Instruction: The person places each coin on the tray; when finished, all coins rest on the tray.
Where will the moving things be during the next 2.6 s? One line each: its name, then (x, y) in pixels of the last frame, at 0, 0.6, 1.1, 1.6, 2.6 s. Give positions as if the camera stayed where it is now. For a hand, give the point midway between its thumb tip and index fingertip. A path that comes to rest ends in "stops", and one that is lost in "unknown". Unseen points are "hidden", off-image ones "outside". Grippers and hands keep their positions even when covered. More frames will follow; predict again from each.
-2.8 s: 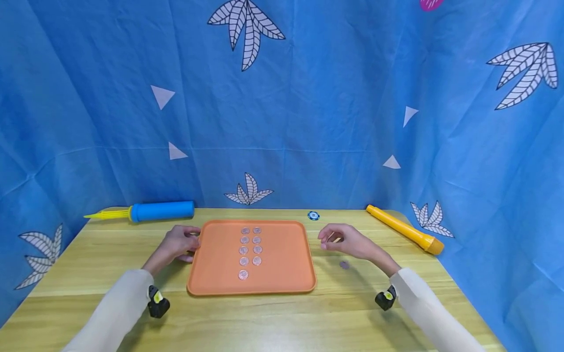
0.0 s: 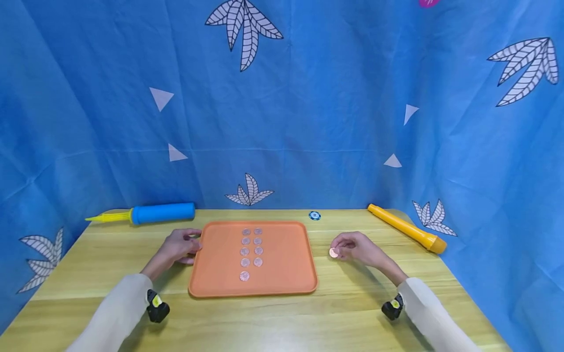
silver coin: (334, 252) (299, 254) (271, 266) (260, 272) (258, 274)
right hand: (335, 250) (301, 251) (275, 261) (262, 268) (264, 270)

